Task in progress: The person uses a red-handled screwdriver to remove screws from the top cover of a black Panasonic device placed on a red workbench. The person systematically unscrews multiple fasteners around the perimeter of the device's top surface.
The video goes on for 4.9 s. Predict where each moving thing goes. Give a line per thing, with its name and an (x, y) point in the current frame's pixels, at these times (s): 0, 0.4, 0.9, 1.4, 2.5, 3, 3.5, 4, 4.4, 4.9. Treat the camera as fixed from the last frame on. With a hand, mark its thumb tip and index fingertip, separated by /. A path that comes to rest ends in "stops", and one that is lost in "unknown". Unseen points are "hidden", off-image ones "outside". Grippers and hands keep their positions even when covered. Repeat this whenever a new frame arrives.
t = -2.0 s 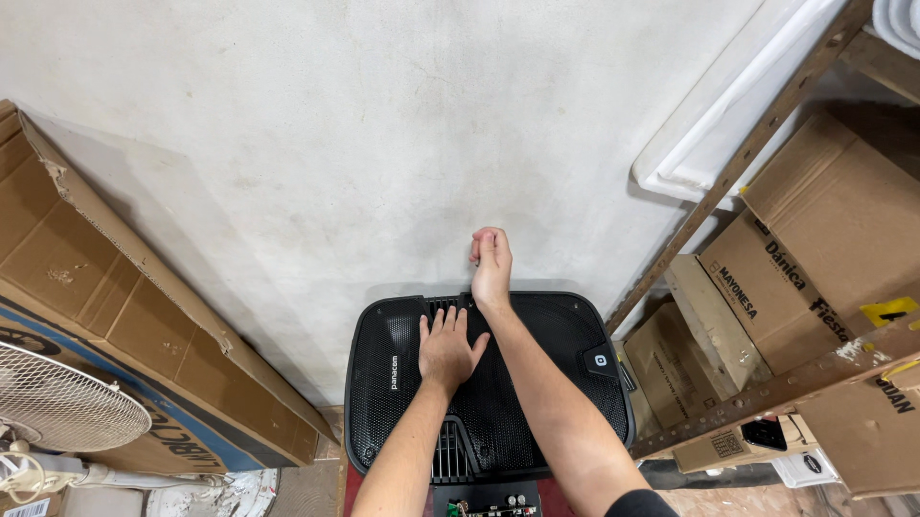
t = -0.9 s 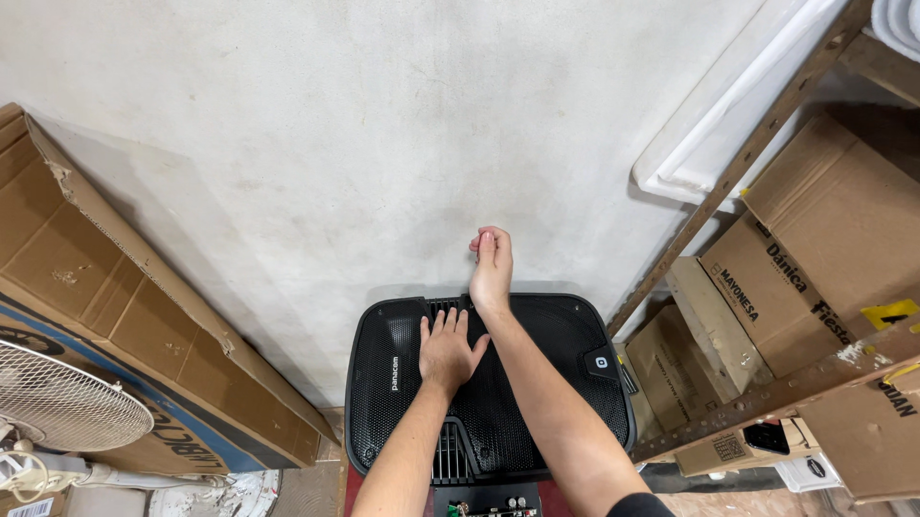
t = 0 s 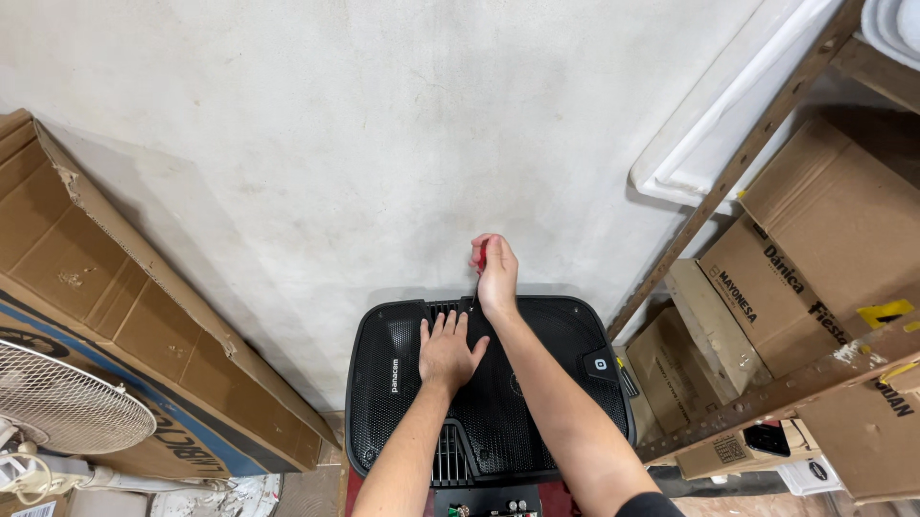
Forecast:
red-handled screwdriver: (482, 260) (475, 260) (477, 263) (481, 258) (489, 264) (498, 268) (533, 289) (534, 341) (507, 407) (475, 417)
small dark screw: hidden hidden hidden hidden (473, 308) (470, 304) (468, 324) (451, 380) (415, 429) (378, 516)
left hand: (487, 337)/(463, 316) (487, 337)/(463, 316) (487, 337)/(463, 316) (487, 336)/(463, 316) (488, 335)/(464, 314) (488, 335)/(464, 314) (461, 340)/(452, 318) (445, 382)/(442, 363) (410, 432)/(415, 422) outside/(381, 513)
right hand: (494, 235)/(475, 244) (488, 233)/(471, 238) (502, 230)/(471, 242) (502, 229)/(479, 231) (487, 264)/(488, 236) (500, 255)/(505, 237) (542, 277)/(556, 258) (549, 325)/(566, 307) (526, 394)/(548, 387) (495, 437)/(510, 438)

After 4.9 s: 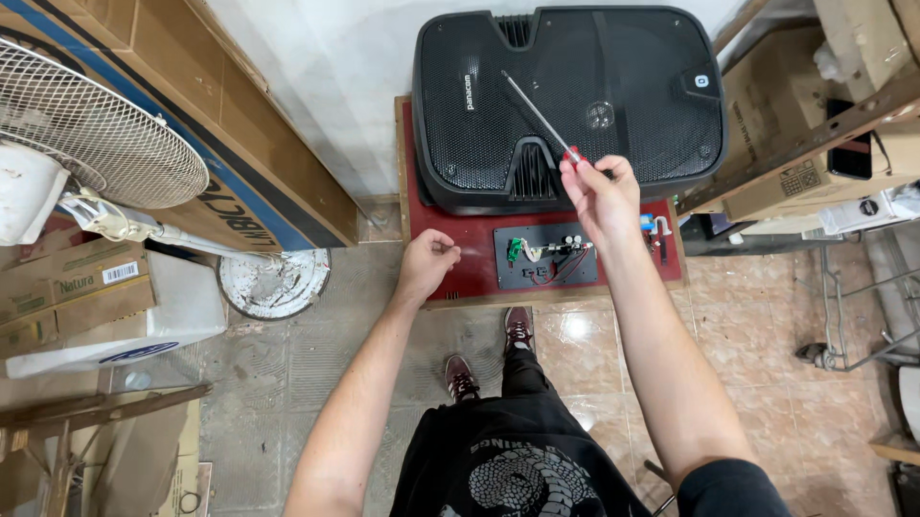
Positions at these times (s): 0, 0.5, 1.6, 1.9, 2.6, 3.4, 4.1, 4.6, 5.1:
red-handled screwdriver: (559, 141) (569, 128) (573, 132) (571, 131) (645, 94) outside outside outside outside
left hand: (457, 253)/(453, 245) (439, 292)/(444, 290) (438, 291)/(448, 297) (462, 265)/(457, 266) (578, 161)/(575, 157) (661, 93)/(638, 49) (656, 90)/(630, 51) stops
right hand: (582, 159)/(597, 160) (588, 143)/(596, 140) (590, 146)/(597, 144) (591, 145)/(598, 143) (665, 104)/(680, 98) outside outside outside outside

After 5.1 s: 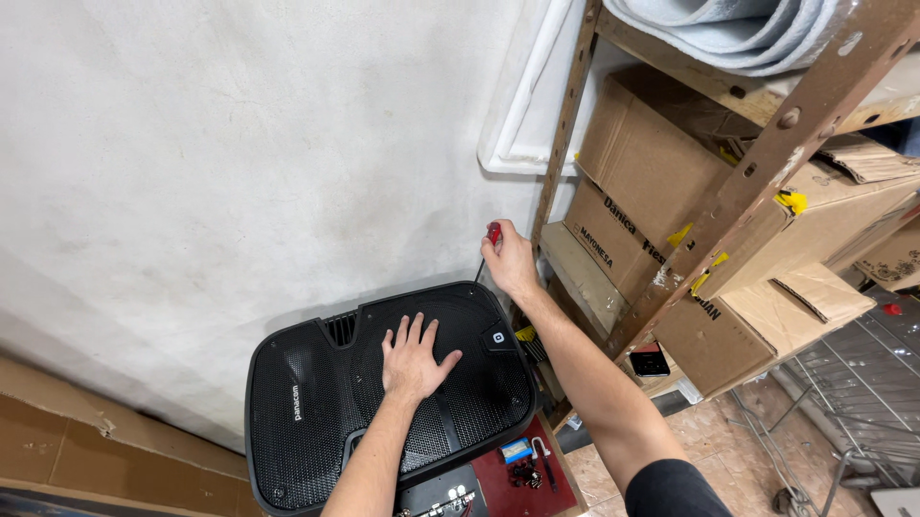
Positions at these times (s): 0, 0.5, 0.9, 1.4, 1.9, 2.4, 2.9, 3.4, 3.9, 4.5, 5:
red-handled screwdriver: (489, 247) (489, 246) (488, 247) (487, 249) (477, 256) (474, 253) (470, 253) (473, 253) (471, 251) (474, 244) (472, 252)
right hand: (486, 242)/(490, 230) (487, 241)/(491, 229) (488, 242)/(491, 231) (484, 243)/(486, 234) (484, 227)/(474, 228) (478, 224)/(474, 225) (478, 224)/(467, 227) (482, 221)/(467, 227) (485, 222)/(464, 234) (468, 227)/(473, 229) (464, 237)/(474, 241)

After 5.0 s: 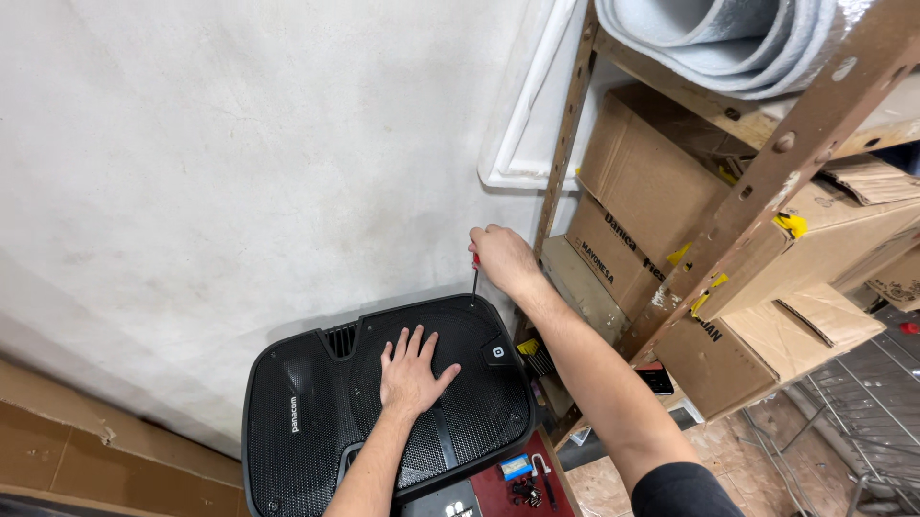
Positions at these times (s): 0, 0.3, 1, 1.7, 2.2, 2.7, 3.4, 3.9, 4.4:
right hand: (468, 249)/(479, 252) (473, 262)/(477, 249) (457, 258)/(486, 257) (475, 268)/(485, 263) (473, 265)/(483, 263) (472, 258)/(484, 261) (479, 267)/(479, 266) (459, 254)/(483, 253) (464, 255)/(490, 257)

